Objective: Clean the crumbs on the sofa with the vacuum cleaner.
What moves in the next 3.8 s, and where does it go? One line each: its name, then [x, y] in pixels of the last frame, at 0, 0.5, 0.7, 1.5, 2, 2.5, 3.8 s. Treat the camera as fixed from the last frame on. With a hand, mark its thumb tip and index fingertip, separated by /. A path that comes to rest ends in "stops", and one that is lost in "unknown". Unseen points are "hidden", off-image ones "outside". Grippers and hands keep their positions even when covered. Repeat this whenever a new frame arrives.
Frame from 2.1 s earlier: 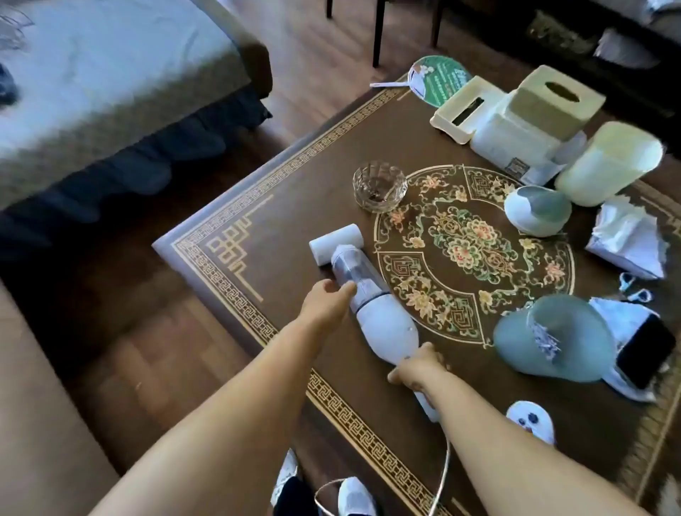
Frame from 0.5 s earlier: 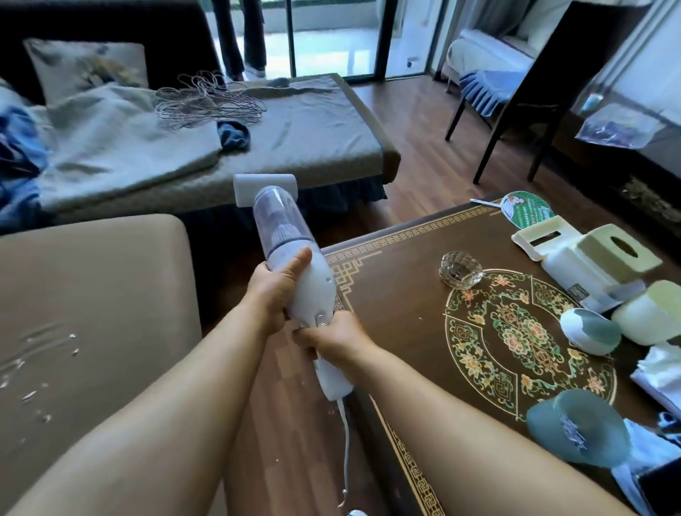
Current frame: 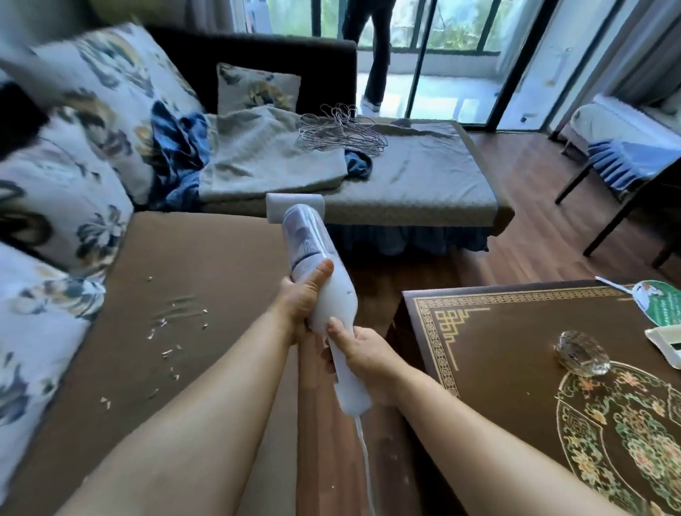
white handheld vacuum cleaner: [328, 295] [159, 321] [134, 318] [137, 269] [143, 276] [148, 283] [187, 363]
left hand: [338, 255]/[310, 270] [150, 280]/[157, 306] [122, 278]/[132, 305] [125, 249]/[132, 278] [137, 260]/[139, 285] [142, 265]/[137, 285] [177, 344]/[158, 347]
right hand: [325, 317]/[323, 346] [164, 337]/[167, 372] [142, 331]/[144, 368] [134, 276]/[136, 291] [139, 278]/[144, 295] [139, 285]/[145, 305] [180, 375]/[185, 392]

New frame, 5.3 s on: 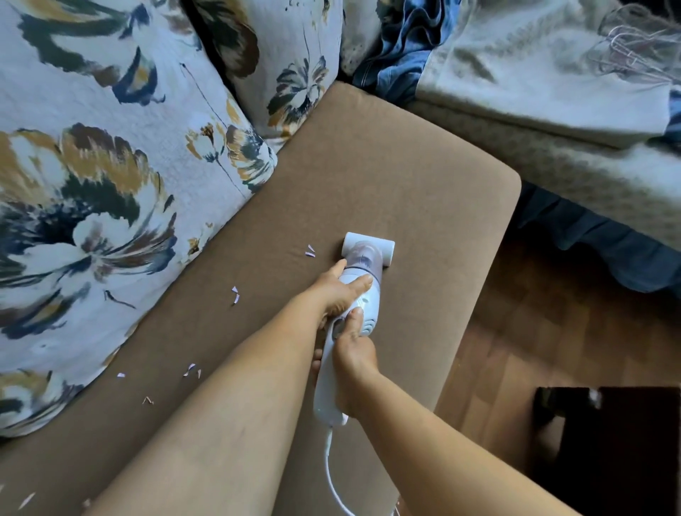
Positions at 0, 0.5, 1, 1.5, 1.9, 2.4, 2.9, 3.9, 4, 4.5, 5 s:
white handheld vacuum cleaner: [354, 307] [277, 431] [229, 497] [265, 365] [292, 290] [284, 321] [234, 463] [184, 399] [192, 378] [170, 411] outside
left hand: [371, 276]/[343, 258] [295, 392]/[276, 354] [253, 446]/[234, 390] [281, 323]/[256, 292] [302, 251]/[278, 238] [292, 285]/[270, 268] [249, 419]/[231, 380] [191, 354]/[173, 331] [194, 335]/[177, 317] [174, 369]/[160, 348] [122, 505]/[112, 463]
right hand: [354, 307]/[319, 340] [268, 436]/[220, 473] [215, 512]/outside [257, 368]/[211, 429] [292, 286]/[259, 327] [282, 321]/[251, 365] [228, 469]/outside [180, 405]/[131, 481] [190, 381]/[145, 450] [164, 419]/[119, 490] outside

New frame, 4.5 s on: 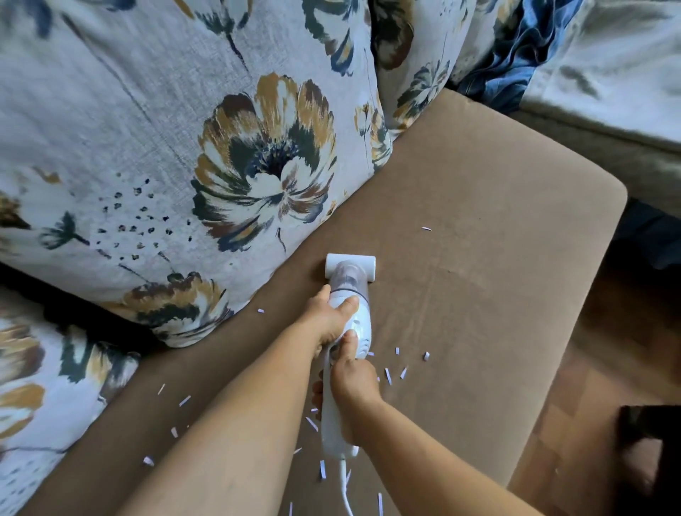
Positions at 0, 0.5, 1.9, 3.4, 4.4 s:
white handheld vacuum cleaner: [348, 328] [321, 436] [441, 250] outside outside
left hand: [353, 293]/[325, 280] [329, 388]/[297, 363] [452, 220]/[415, 219] outside/[356, 463] [358, 512]/[339, 452]
right hand: [348, 330]/[315, 381] [319, 437]/[278, 511] [443, 247]/[415, 285] outside outside

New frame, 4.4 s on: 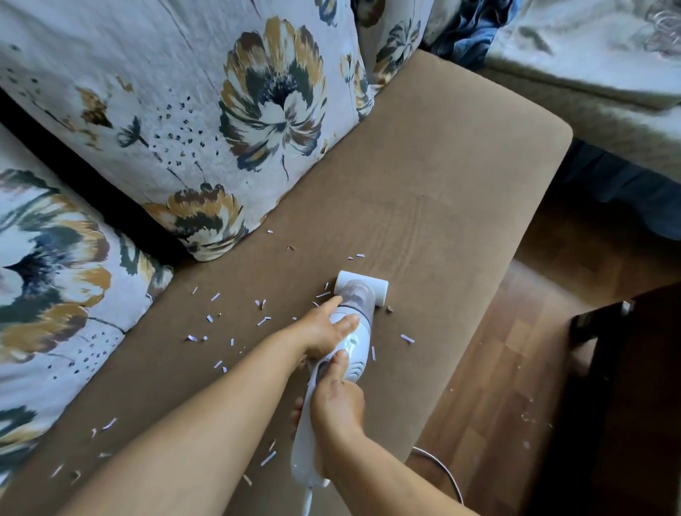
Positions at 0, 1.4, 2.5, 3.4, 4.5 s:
white handheld vacuum cleaner: [344, 351] [270, 333] [317, 292] [366, 311] [348, 309]
left hand: [355, 313]/[340, 293] [272, 295]/[253, 276] [308, 261]/[281, 260] [367, 275]/[342, 265] [342, 274]/[314, 269]
right hand: [338, 351]/[302, 396] [266, 337]/[241, 388] [319, 289]/[313, 334] [365, 306]/[344, 352] [352, 307]/[340, 350]

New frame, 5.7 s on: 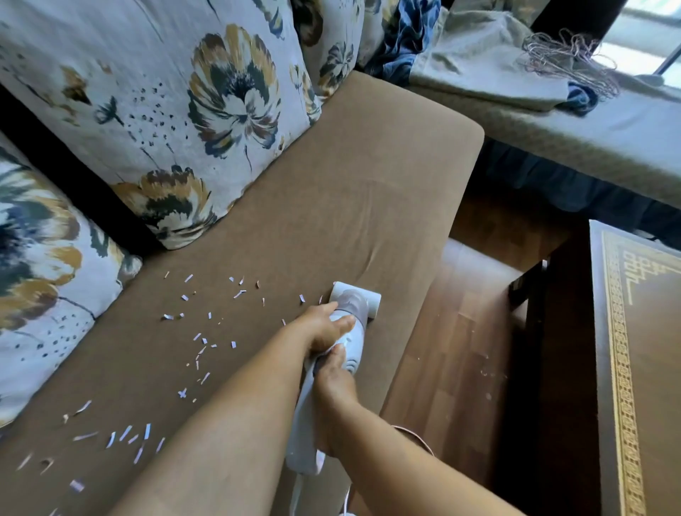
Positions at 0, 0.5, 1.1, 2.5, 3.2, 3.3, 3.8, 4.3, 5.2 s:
white handheld vacuum cleaner: [338, 350] [279, 426] [224, 453] [306, 368] [306, 323] [297, 330] [232, 414] outside [148, 335]
left hand: [351, 317]/[339, 305] [297, 381]/[287, 357] [247, 397]/[234, 358] [329, 337]/[319, 315] [315, 291]/[302, 280] [306, 297]/[294, 285] [246, 373]/[238, 349] [150, 485]/[155, 443] [136, 293]/[137, 281]
right hand: [340, 344]/[305, 373] [270, 422]/[223, 465] [217, 461]/outside [297, 364]/[245, 404] [303, 319]/[274, 357] [294, 327]/[266, 368] [224, 413]/[173, 465] outside [127, 330]/[118, 389]

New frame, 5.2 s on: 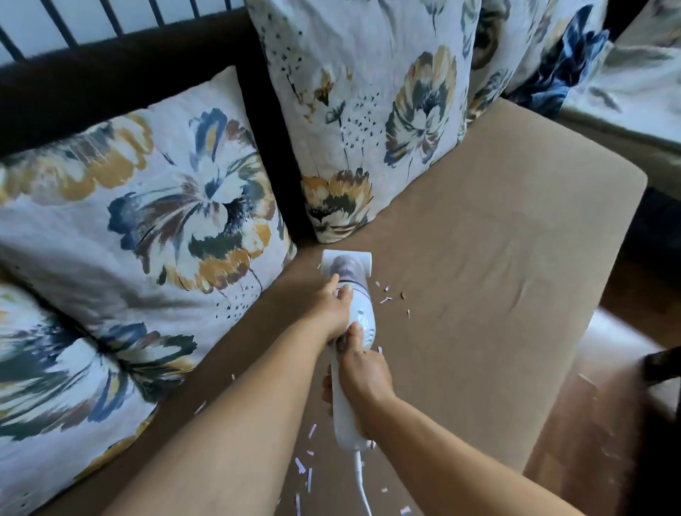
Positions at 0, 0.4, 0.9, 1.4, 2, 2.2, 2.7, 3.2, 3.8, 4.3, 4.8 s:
white handheld vacuum cleaner: [352, 325] [350, 292] [361, 340] [356, 444] [356, 456] [349, 454] [343, 456] [346, 461] [344, 476] [383, 392] [403, 337]
left hand: [345, 283]/[334, 270] [349, 259]/[330, 252] [360, 305]/[339, 292] [358, 400]/[336, 374] [364, 396]/[332, 383] [356, 385]/[317, 392] [352, 395]/[330, 403] [356, 390]/[330, 403] [350, 389]/[338, 415] [399, 325]/[373, 341] [412, 288]/[392, 310]
right hand: [351, 317]/[322, 368] [350, 290]/[336, 330] [361, 340]/[342, 388] [355, 450]/[327, 515] [359, 453]/outside [352, 458]/outside [332, 476]/outside [327, 482]/outside [336, 503]/outside [374, 405]/[353, 490] [399, 339]/[388, 385]

